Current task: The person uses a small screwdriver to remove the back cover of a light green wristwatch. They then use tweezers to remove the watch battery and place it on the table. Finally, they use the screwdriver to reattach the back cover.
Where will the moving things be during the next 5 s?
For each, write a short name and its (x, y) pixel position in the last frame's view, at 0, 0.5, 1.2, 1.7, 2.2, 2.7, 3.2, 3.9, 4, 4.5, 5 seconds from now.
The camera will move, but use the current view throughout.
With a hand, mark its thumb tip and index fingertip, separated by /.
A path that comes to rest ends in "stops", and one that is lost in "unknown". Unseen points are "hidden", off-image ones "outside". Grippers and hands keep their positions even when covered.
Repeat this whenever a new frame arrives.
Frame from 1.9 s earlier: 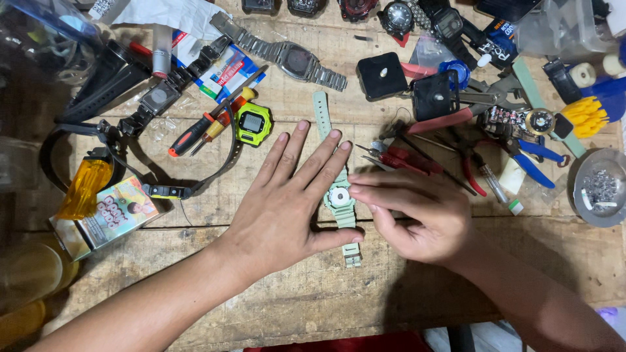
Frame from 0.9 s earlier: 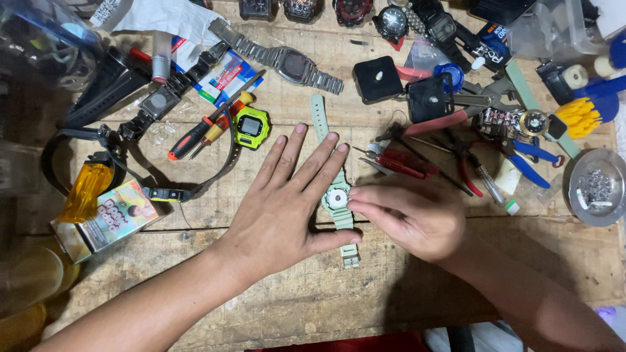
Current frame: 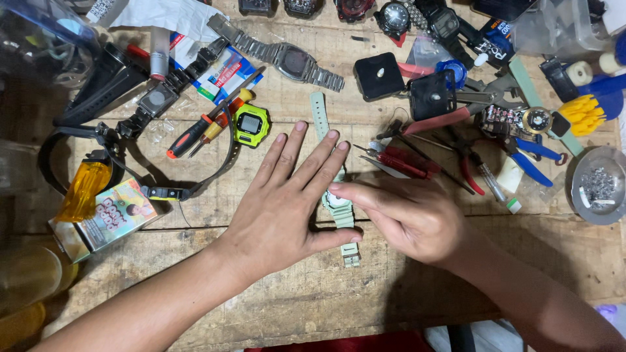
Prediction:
metal watch back cover: hidden hidden (385, 198) (372, 195) (334, 198) (334, 198) (335, 196) (341, 197) stops
left hand: (360, 240)/(346, 144) (360, 242)/(346, 144) (361, 240)/(346, 143) (361, 240)/(343, 143) (358, 242)/(339, 144) (359, 242)/(341, 145) (359, 240)/(342, 146) (363, 237)/(337, 191) (360, 232)/(341, 191) (355, 234)/(338, 200) (352, 234)/(336, 202)
right hand: (359, 204)/(338, 186) (354, 201)/(347, 183) (387, 211)/(389, 179) (377, 210)/(378, 200) (340, 211)/(337, 204) (344, 213)/(339, 205) (342, 207)/(342, 198) (345, 205)/(353, 199) (352, 203)/(353, 199) (354, 206)/(350, 191) (355, 203)/(352, 182)

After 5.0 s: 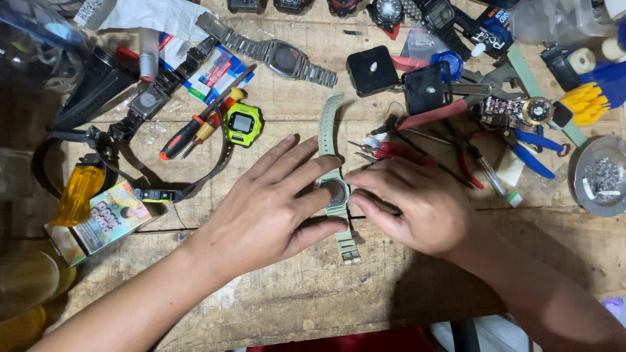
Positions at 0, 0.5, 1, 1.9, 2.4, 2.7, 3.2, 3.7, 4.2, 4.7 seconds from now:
small black precision screwdriver: hidden (400, 173) (386, 168) (379, 180) (373, 176) (371, 175) (374, 185) (377, 180) stops
right hand: (350, 200)/(346, 179) (408, 163)/(387, 135) (370, 174)/(372, 162) (352, 180)/(358, 170) (349, 181)/(361, 170) (350, 179)/(364, 172) (349, 185)/(349, 178) (348, 181)/(346, 178) stops

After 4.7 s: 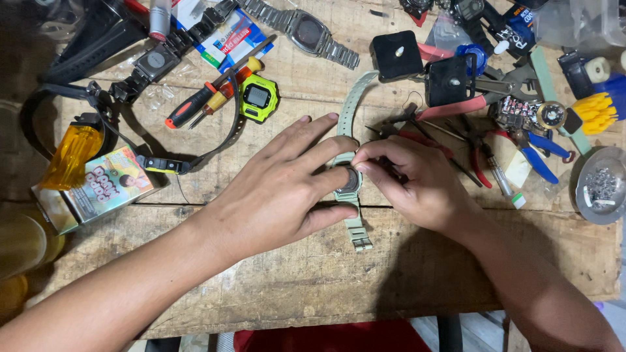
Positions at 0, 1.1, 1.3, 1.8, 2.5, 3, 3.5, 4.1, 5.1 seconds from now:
right hand: (361, 166)/(360, 161) (359, 167)/(362, 167) (362, 165)/(362, 164) (360, 169)/(363, 160) (387, 164)/(382, 159) (378, 167)/(379, 160) stops

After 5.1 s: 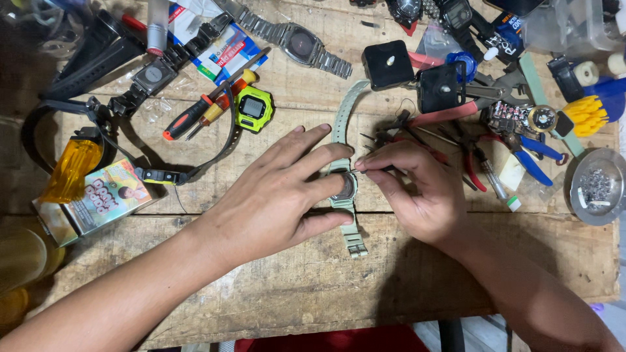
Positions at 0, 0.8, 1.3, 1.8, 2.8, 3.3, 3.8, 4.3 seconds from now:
small black precision screwdriver: (388, 168) (372, 158) (374, 159) (370, 163) (365, 168) (362, 169) (358, 171) (357, 173)
right hand: (370, 173)/(371, 165) (362, 170)/(365, 144) (367, 164)/(379, 131) (366, 166)/(369, 152) (360, 169)/(369, 159) (361, 170)/(367, 160) (361, 174)/(362, 162) (362, 172)/(356, 164)

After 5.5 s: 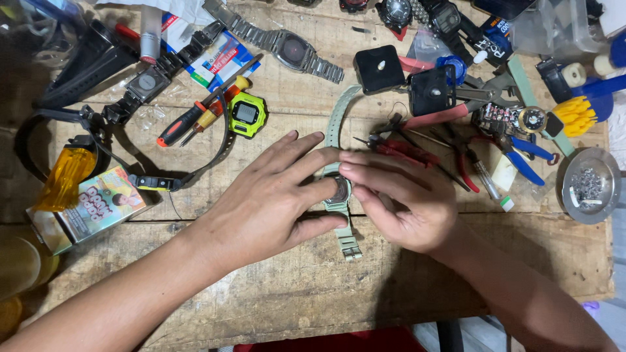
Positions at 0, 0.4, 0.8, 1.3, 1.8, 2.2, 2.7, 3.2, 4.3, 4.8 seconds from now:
small black precision screwdriver: hidden (356, 177) (396, 172) (383, 184) (377, 181) (372, 194) (369, 200) (370, 204) (372, 209) (376, 209)
right hand: (352, 187)/(346, 169) (357, 183)/(362, 169) (389, 166)/(383, 160) (363, 185)/(364, 183) (361, 189)/(366, 182) (355, 200)/(356, 189) (351, 206)/(351, 195) (351, 205)/(348, 196) (349, 201)/(350, 199) (352, 203)/(350, 201)

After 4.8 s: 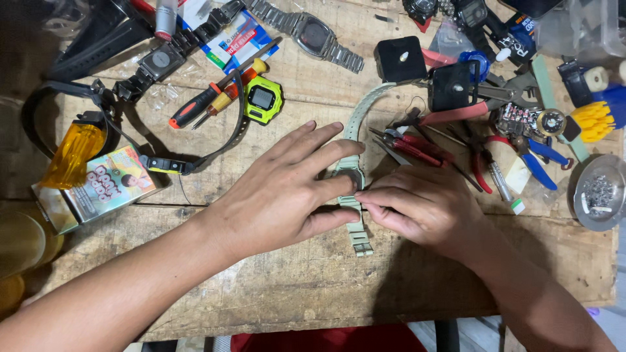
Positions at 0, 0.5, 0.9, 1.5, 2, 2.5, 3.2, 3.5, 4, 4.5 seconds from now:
small black precision screwdriver: (391, 205) (396, 206) (400, 207) (412, 196) (395, 193) (396, 194) (398, 195) (396, 195) (390, 193) (388, 191)
right hand: (366, 196)/(364, 194) (367, 196)/(365, 194) (369, 196)/(360, 191) (387, 194)/(376, 184) (389, 194)/(389, 184) (385, 197)/(395, 186) (385, 202)/(400, 190) (385, 200)/(399, 186) (377, 197)/(390, 185) (373, 197)/(387, 182)

